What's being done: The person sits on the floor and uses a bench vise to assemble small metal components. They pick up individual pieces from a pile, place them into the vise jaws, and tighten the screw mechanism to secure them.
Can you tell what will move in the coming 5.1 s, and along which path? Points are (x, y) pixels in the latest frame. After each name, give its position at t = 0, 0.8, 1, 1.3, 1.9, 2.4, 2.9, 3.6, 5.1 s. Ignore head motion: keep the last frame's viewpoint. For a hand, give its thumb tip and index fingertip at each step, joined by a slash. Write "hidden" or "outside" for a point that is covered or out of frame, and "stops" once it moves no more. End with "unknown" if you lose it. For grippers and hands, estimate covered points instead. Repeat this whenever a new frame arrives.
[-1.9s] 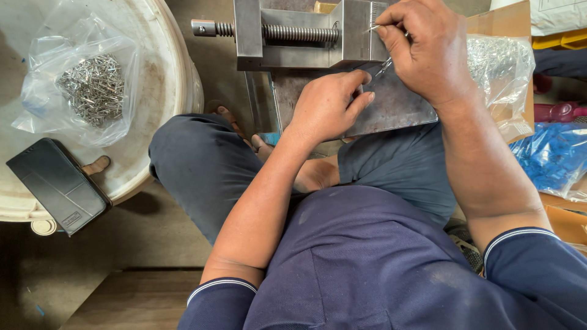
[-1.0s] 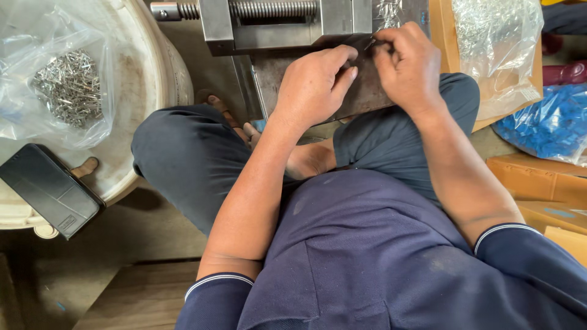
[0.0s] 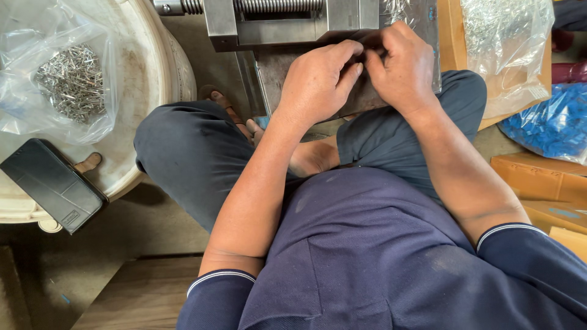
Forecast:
small bent metal pin: (367, 52) (364, 58) (364, 57) (362, 54) (369, 58) outside outside hidden hidden
small bent metal pin: hidden hidden hidden hidden hidden hidden hidden (363, 54) (370, 7)
left hand: (358, 66)/(359, 50) (364, 66)/(358, 61) (361, 65)/(353, 64) (360, 68)/(347, 68) (366, 68)/(354, 65) (366, 77)/(359, 58) (367, 76)/(359, 58) (353, 64)/(351, 54) (362, 79)/(357, 63)
right hand: (369, 51)/(376, 46) (378, 45)/(374, 52) (377, 47)/(373, 54) (373, 54)/(373, 49) (378, 50)/(380, 48) outside outside (378, 53)/(383, 50) (382, 7)/(386, 6)

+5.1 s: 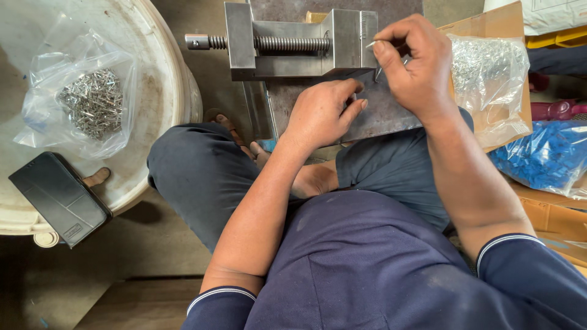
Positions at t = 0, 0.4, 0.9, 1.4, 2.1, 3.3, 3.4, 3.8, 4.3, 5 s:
small bent metal pin: hidden hidden hidden hidden hidden (375, 95) (375, 95) (373, 97) (375, 85) (380, 63)
left hand: (364, 103)/(358, 90) (364, 104)/(359, 90) (366, 103)/(360, 90) (491, 231)/(500, 193) outside (354, 121)/(347, 116) (356, 121)/(350, 115) (361, 124)/(355, 114) (363, 104)/(368, 84) (373, 109)/(367, 94)
right hand: (381, 44)/(385, 43) (375, 35)/(379, 36) (377, 41)/(381, 41) (392, 53)/(393, 46) (412, 69)/(415, 64) (392, 87)/(394, 82) (386, 94)/(388, 90) (375, 98)/(382, 98) (372, 95)/(377, 95) (387, 64)/(400, 49)

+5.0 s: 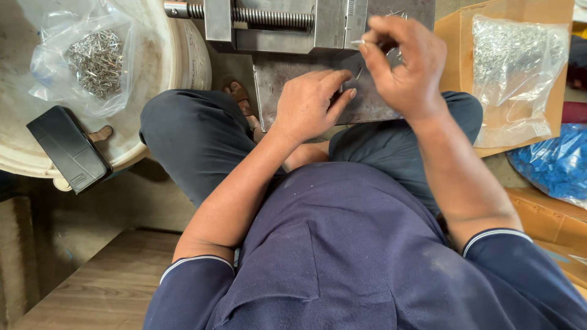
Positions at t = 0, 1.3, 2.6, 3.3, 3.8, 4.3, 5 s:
small bent metal pin: hidden hidden hidden hidden hidden (377, 63) (355, 81)
right hand: (367, 44)/(377, 26) (358, 87)/(364, 87) (367, 40)/(371, 36) (392, 39)/(399, 25) (385, 71)/(389, 65) (385, 61)/(388, 62) (362, 76)/(366, 77)

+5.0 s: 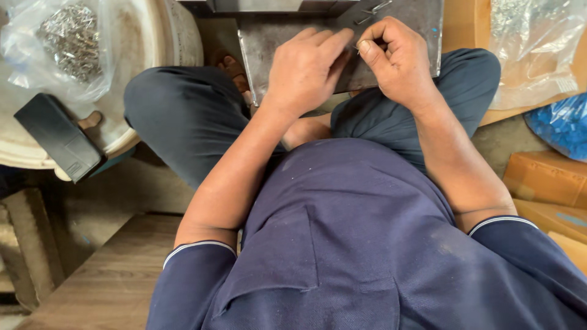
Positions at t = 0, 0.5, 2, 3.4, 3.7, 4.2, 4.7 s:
small bent metal pin: (356, 50) (354, 46) outside hidden hidden hidden hidden
small bent metal pin: hidden hidden (338, 32) outside hidden hidden hidden
left hand: (344, 57)/(348, 33) (348, 53)/(346, 44) (335, 38)/(336, 44) (348, 50)/(344, 31) (346, 48)/(342, 31) (345, 49)/(342, 31) (351, 50)/(349, 28)
right hand: (364, 43)/(368, 44) (362, 38)/(360, 42) outside outside outside (367, 34)/(373, 27) (367, 36)/(372, 37)

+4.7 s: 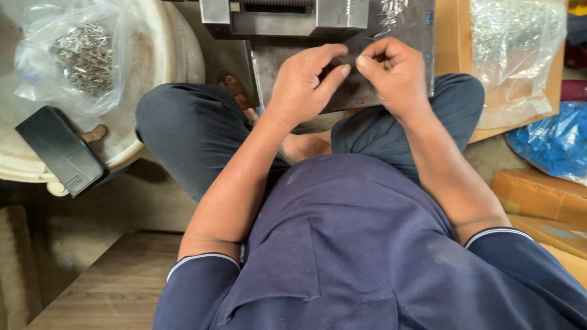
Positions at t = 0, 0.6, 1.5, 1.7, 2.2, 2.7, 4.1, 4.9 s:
small bent metal pin: hidden hidden hidden (383, 52) (379, 55) (350, 67) (353, 22) hidden
left hand: (345, 69)/(342, 50) (344, 74)/(339, 68) (347, 75)/(343, 60) (347, 75)/(342, 61) (348, 75)/(344, 60) (347, 75)/(344, 68) (346, 77)/(340, 65) (344, 76)/(340, 62)
right hand: (358, 57)/(363, 57) (352, 64)/(356, 58) (392, 20)/(392, 11) (397, 49)/(399, 44) (381, 57)/(385, 58) (360, 61)/(360, 64) (360, 16)/(366, 20) (378, 43)/(381, 39)

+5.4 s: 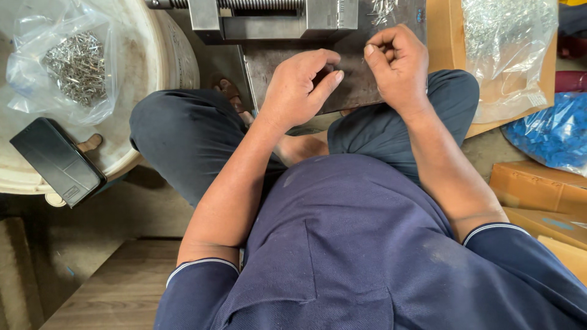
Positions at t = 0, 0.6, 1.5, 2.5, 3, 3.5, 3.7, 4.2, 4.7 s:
small bent metal pin: (355, 49) (343, 64) (341, 68) (339, 17) hidden hidden hidden hidden hidden
small bent metal pin: hidden hidden (344, 54) (344, 54) (344, 54) (352, 60) (344, 69) (341, 63) (350, 12)
left hand: (340, 75)/(336, 58) (344, 74)/(341, 49) (339, 74)/(336, 67) (339, 74)/(335, 62) (331, 59)/(326, 54) (339, 68)/(334, 57) (348, 78)/(339, 68) (340, 73)/(337, 68) (342, 71)/(337, 57)
right hand: (368, 47)/(374, 48) (354, 57)/(355, 53) (346, 67)/(352, 63) (351, 14)/(355, 15) (363, 44)/(369, 36) (354, 51)/(366, 48) (351, 55)/(356, 55) (352, 59)/(352, 55) (359, 11)/(368, 10)

